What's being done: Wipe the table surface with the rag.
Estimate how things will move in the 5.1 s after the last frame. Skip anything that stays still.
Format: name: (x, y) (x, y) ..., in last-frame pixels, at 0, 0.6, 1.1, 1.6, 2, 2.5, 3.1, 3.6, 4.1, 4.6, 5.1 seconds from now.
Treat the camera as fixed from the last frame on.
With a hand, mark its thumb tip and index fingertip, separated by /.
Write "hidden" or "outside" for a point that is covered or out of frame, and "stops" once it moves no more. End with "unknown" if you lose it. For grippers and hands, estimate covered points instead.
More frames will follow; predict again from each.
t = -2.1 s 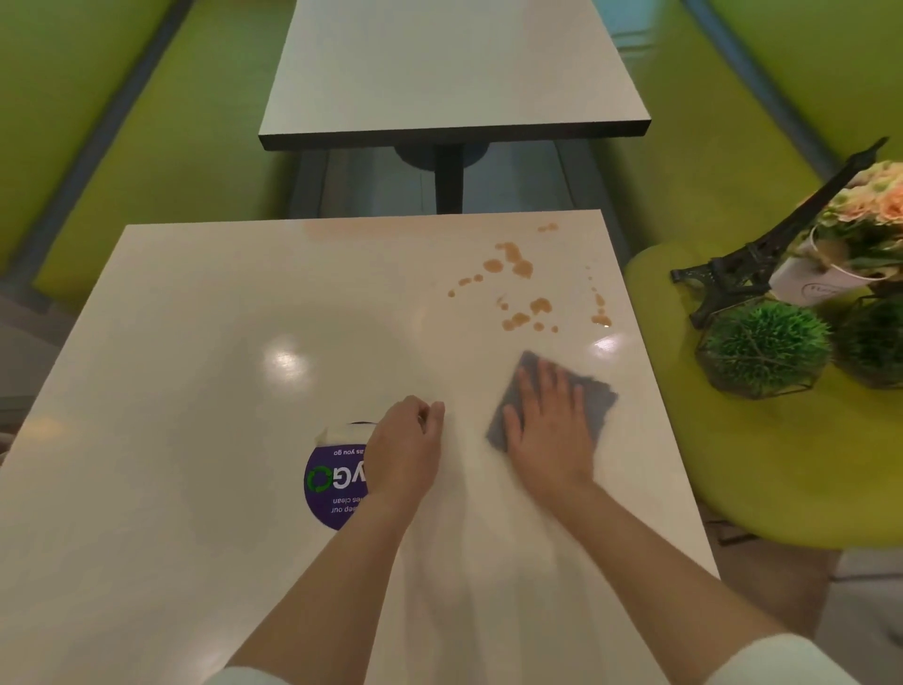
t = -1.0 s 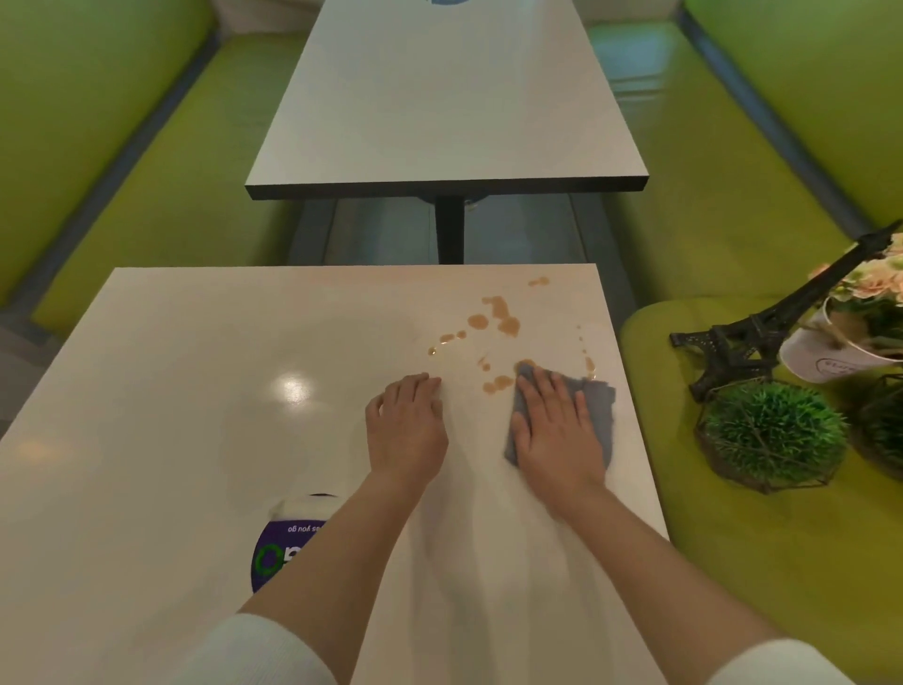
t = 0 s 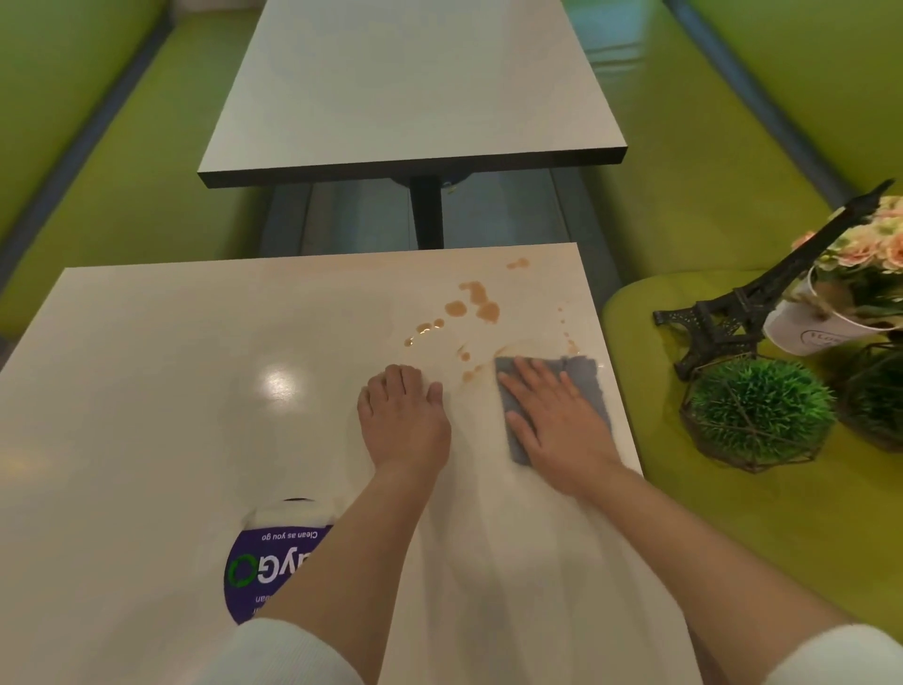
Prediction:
gray rag: (552, 408) (580, 357) (495, 405) (520, 375) (524, 376) (532, 383) (578, 334) (578, 303) (551, 276) (514, 293) (531, 290)
left hand: (426, 385)/(407, 380) (425, 385)/(408, 387) (414, 385)/(406, 389) (404, 381)/(411, 379) (404, 383)/(408, 382) (408, 376)/(407, 383) (466, 354)/(472, 351) (474, 352)/(475, 360) (401, 276)/(392, 266) (393, 284)/(369, 284) (394, 284)/(378, 289)
right hand: (514, 408)/(508, 367) (545, 346)/(554, 311) (457, 412)/(449, 376) (487, 374)/(479, 340) (488, 374)/(485, 337) (494, 380)/(492, 343) (545, 327)/(546, 296) (550, 293)/(556, 265) (522, 267)/(521, 238) (494, 287)/(476, 262) (502, 285)/(496, 258)

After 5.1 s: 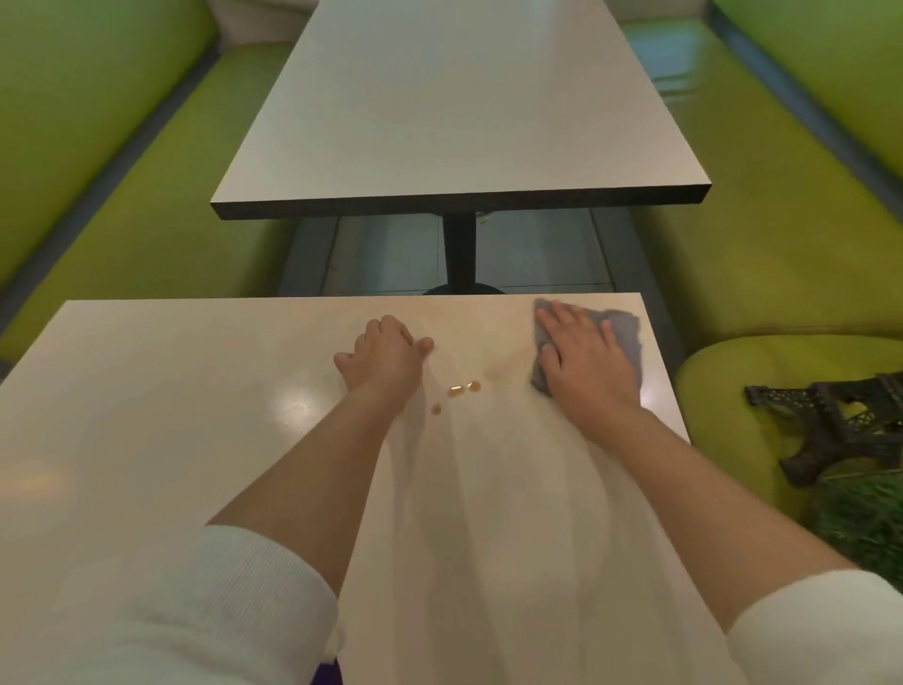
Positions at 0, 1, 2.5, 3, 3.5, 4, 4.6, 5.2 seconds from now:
gray rag: (587, 350) (488, 414) (519, 335) (607, 325) (595, 369) (544, 450) (543, 462) (624, 358)
left hand: (423, 334)/(403, 338) (384, 337)/(383, 333) (375, 353)/(373, 342) (376, 357)/(387, 336) (418, 363)/(427, 348) (432, 437)/(442, 436) (513, 447)/(480, 383) (421, 369)/(433, 339)
right hand: (552, 342)/(544, 308) (445, 414)/(439, 369) (481, 319)/(491, 286) (575, 306)/(596, 278) (554, 357)/(570, 318) (520, 468)/(512, 471) (587, 424)/(598, 378) (599, 351)/(613, 315)

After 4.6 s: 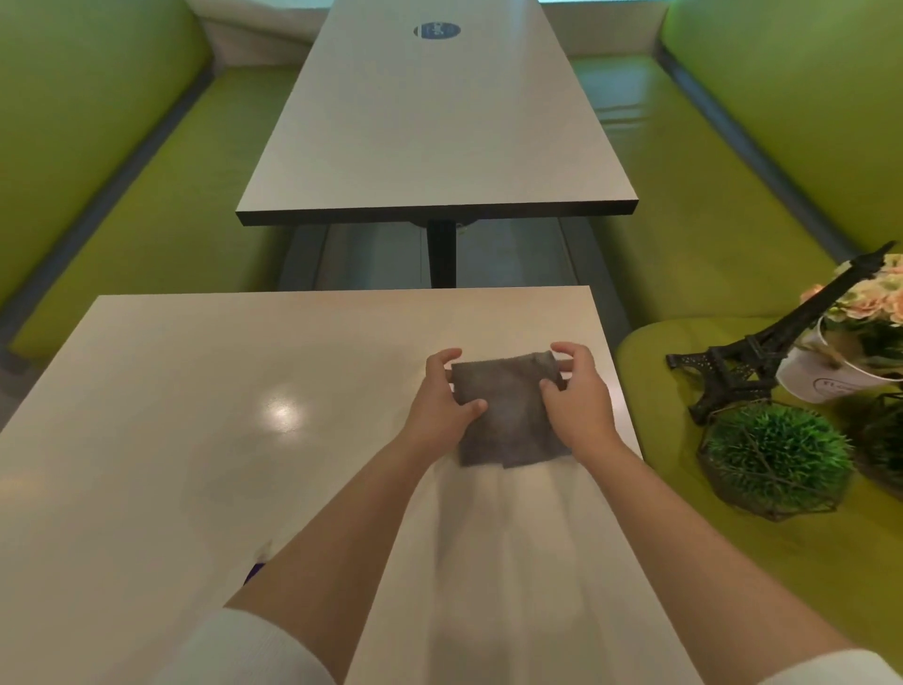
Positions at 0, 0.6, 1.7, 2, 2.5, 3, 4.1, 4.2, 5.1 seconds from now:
gray rag: (511, 410) (575, 336) (567, 313) (439, 341) (538, 320) (424, 322) (573, 369) (508, 378) (392, 498)
left hand: (487, 398)/(461, 352) (414, 345)/(423, 321) (402, 337)/(409, 315) (355, 390)/(355, 389) (323, 435)/(328, 435) (317, 438)/(320, 443) (311, 443)/(323, 433) (310, 441)/(320, 430) (313, 435)/(333, 443)
right hand: (543, 379)/(552, 346) (556, 330)/(567, 303) (548, 308)/(549, 283) (414, 337)/(419, 307) (519, 314)/(525, 289) (398, 326)/(393, 301) (550, 356)/(564, 330) (486, 369)/(497, 339) (358, 501)/(368, 451)

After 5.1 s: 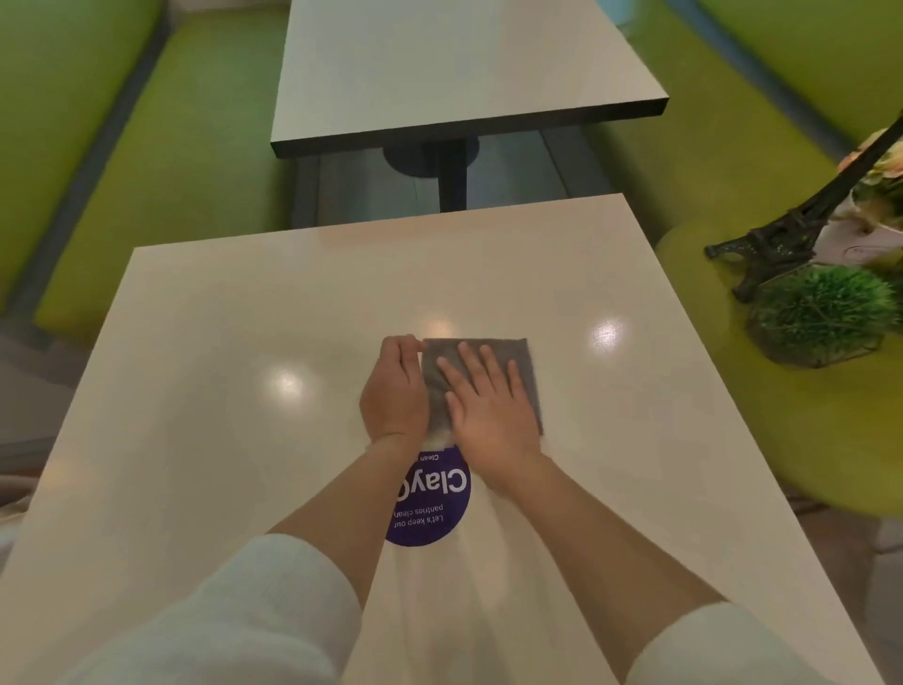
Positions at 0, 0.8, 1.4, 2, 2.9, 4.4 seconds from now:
gray rag: (481, 390) (560, 406) (465, 510) (438, 528) (627, 482) outside
left hand: (402, 339)/(418, 348) (424, 479)/(431, 450) (394, 483)/(425, 444) (366, 481)/(384, 477) (400, 545)/(409, 486) outside
right hand: (455, 392)/(447, 355) (538, 408)/(531, 371) (429, 524)/(437, 478) (396, 550)/(392, 500) (596, 485)/(592, 435) outside

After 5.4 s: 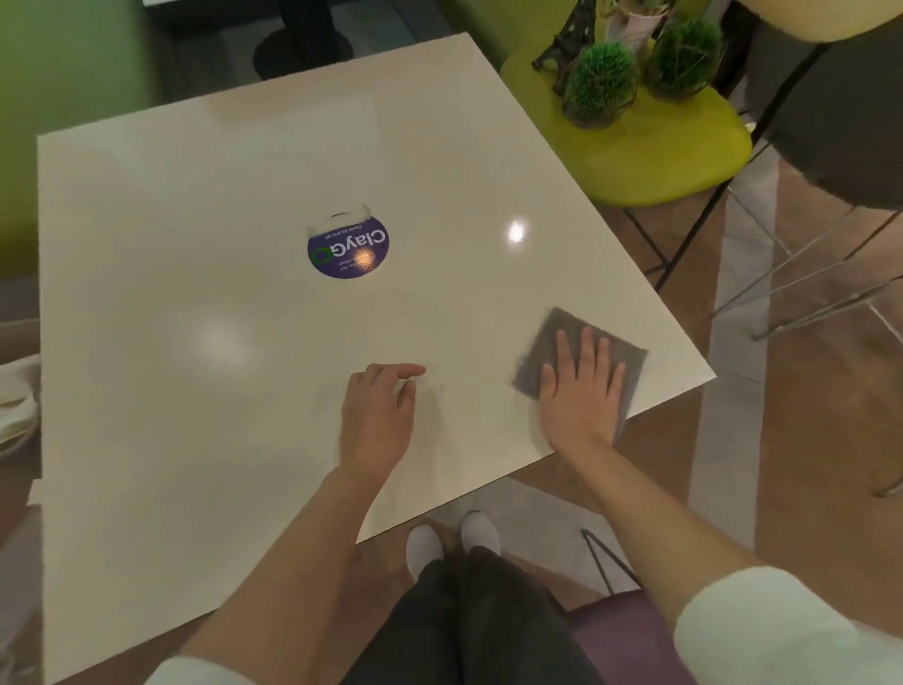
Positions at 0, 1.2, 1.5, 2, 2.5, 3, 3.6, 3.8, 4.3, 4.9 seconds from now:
gray rag: (580, 370) (383, 392) (285, 486) (315, 504) (108, 615) (226, 470) (308, 356) (249, 374) (205, 373) (194, 339)
left hand: (405, 382)/(420, 371) (155, 526)/(131, 502) (29, 614)/(19, 586) (26, 626)/(49, 592) (57, 604)/(54, 592) (47, 542)/(57, 521) (40, 453)/(45, 437) (54, 450)/(49, 438) stops
right hand: (556, 364)/(569, 332) (358, 410)/(356, 372) (248, 507)/(263, 456) (285, 521)/(291, 471) (64, 651)/(64, 594) (193, 473)/(212, 425) (279, 372)/(284, 339) (211, 387)/(232, 353) (177, 388)/(206, 360) (175, 337)/(175, 311)

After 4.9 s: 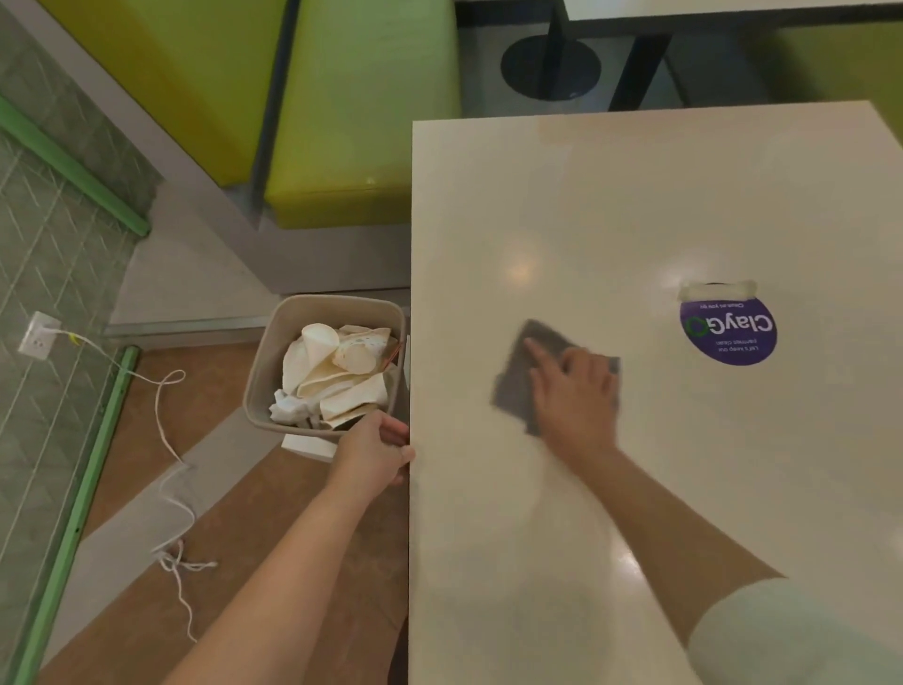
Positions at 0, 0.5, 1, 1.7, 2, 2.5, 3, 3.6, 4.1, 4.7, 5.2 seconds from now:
gray rag: (555, 379) (450, 386) (492, 360) (578, 348) (482, 339) (521, 305) (594, 258) (460, 231) (600, 197) (549, 166) (496, 161)
left hand: (409, 446)/(405, 434) (409, 450)/(406, 436) (408, 451)/(406, 436) (416, 365)/(410, 338) (421, 368)/(408, 333) (404, 337)/(413, 336) (403, 257)/(420, 247) (408, 232)/(412, 231) (409, 220)/(410, 218) (408, 219)/(406, 209) (411, 199)/(410, 193)
right hand: (540, 371)/(538, 342) (415, 388)/(410, 357) (464, 349)/(478, 316) (559, 323)/(582, 299) (452, 330)/(454, 299) (497, 288)/(512, 261) (569, 247)/(578, 223) (433, 228)/(430, 204) (575, 177)/(592, 157) (527, 155)/(527, 134) (472, 149)/(477, 126)

